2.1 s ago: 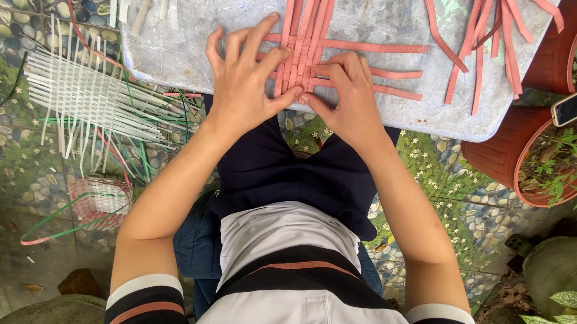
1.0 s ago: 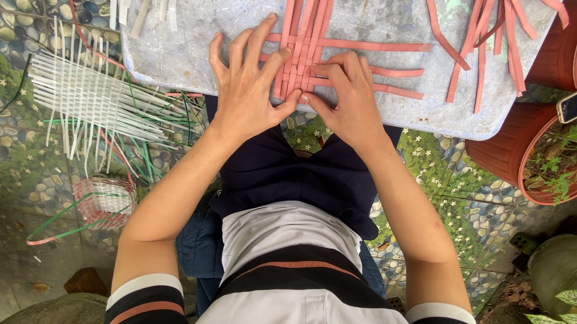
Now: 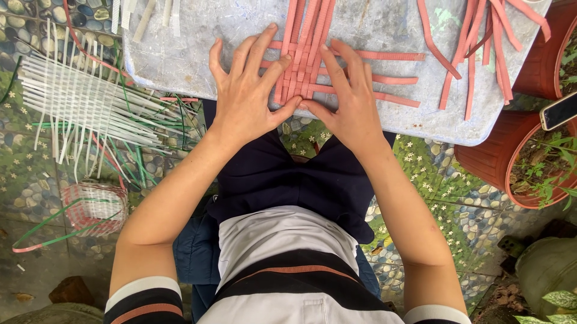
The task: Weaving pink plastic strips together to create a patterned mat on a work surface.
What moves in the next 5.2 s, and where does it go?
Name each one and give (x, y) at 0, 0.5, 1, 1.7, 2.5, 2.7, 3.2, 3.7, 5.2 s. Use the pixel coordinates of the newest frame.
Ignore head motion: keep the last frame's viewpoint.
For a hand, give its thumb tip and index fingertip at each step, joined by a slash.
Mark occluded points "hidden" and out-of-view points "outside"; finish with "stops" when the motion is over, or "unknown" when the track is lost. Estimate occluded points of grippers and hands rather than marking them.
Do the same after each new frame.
left hand: (302, 94)/(289, 61) (304, 94)/(283, 42) (275, 86)/(282, 46) (282, 90)/(281, 45) (285, 88)/(280, 44) stops
right hand: (301, 96)/(320, 49) (300, 100)/(319, 53) (307, 104)/(315, 56) (315, 89)/(318, 48) (325, 71)/(335, 74) (328, 71)/(333, 73) (326, 70)/(339, 73) (326, 70)/(339, 74) (316, 84)/(324, 72)

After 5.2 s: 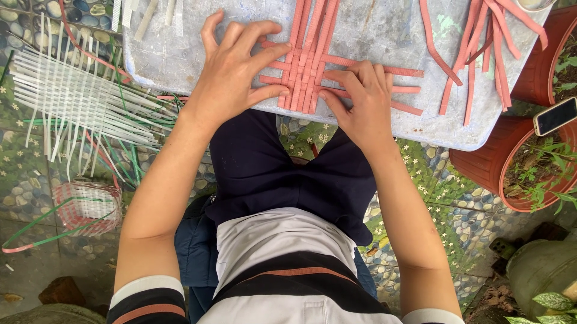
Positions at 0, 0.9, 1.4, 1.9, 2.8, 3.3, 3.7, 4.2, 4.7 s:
right hand: (320, 88)/(328, 76) (327, 93)/(331, 83) (324, 91)/(326, 90) (324, 93)/(328, 92) (319, 98)/(324, 73) (319, 96)/(324, 74) (314, 98)/(325, 72) (310, 98)/(327, 73) (309, 97)/(328, 74)

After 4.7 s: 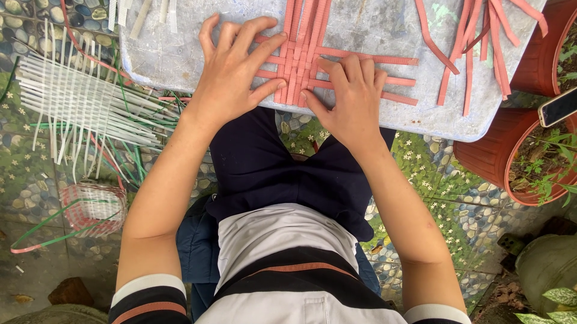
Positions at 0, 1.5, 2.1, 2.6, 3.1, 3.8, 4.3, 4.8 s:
right hand: (304, 90)/(322, 67) (285, 87)/(324, 70) (292, 93)/(320, 70) (283, 93)/(323, 71) (304, 92)/(319, 69) (311, 93)/(315, 68) (296, 90)/(318, 68) (288, 90)/(318, 67)

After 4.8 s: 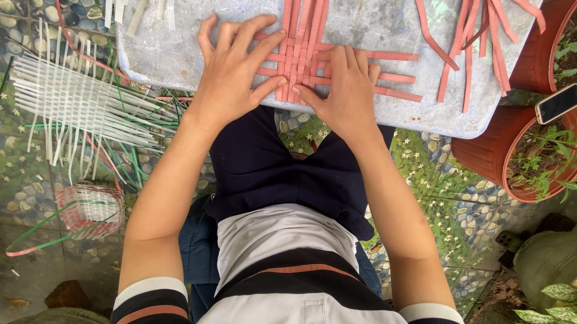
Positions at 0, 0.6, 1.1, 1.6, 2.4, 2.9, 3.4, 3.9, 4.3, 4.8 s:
bent pink plastic strip: (426, 35) (426, 35) (426, 35) (426, 35) (426, 35) (422, 9) (433, 25) stops
left hand: (287, 80)/(281, 36) (288, 79)/(282, 36) (288, 79)/(282, 36) (284, 79)/(283, 35) (266, 53)/(269, 16) (259, 49)/(261, 18) (258, 50)/(259, 19) (262, 47)/(264, 19) (264, 45)/(261, 17) (282, 51)/(266, 6)
right hand: (289, 87)/(318, 64) (310, 87)/(317, 67) (306, 88)/(321, 68) (293, 88)/(307, 42) (468, 20)/(469, 14) (420, 12)/(430, 11) outside unknown

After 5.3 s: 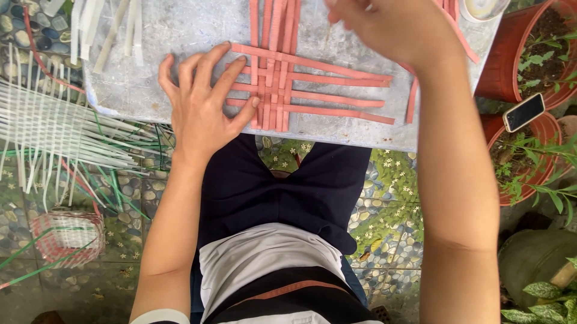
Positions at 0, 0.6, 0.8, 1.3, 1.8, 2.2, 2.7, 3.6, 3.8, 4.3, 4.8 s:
long pink plastic strip: (312, 64) (311, 55) (342, 53) (414, 48) (404, 53) (418, 56) (394, 64) (387, 60) (379, 62) stops
left hand: (257, 93)/(243, 65) (256, 96)/(243, 59) (253, 96)/(241, 56) (353, 113)/(357, 99) (374, 77)/(373, 84) (376, 81)/(367, 89) stops
right hand: outside/(339, 24) (308, 58)/(314, 57) (361, 7)/(357, 30) (396, 82)/(404, 90) (383, 82)/(396, 101) (399, 76)/(396, 102) (391, 88)/(391, 102) (385, 89)/(397, 107) (384, 87)/(398, 105) (389, 85)/(401, 103) (389, 87)/(403, 105)

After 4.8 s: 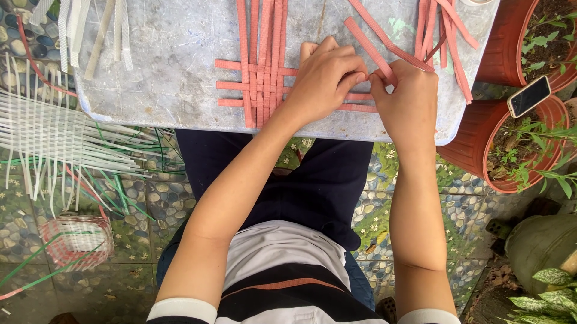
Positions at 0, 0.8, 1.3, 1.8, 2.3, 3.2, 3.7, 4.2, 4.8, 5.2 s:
right hand: (382, 77)/(397, 95) (379, 77)/(390, 94) (379, 79)/(393, 96) (377, 77)/(404, 95) (379, 79)/(403, 94) (379, 79)/(382, 95) (380, 82)/(379, 93) (380, 80)/(392, 97) (381, 83)/(390, 97) (381, 82)/(385, 95)

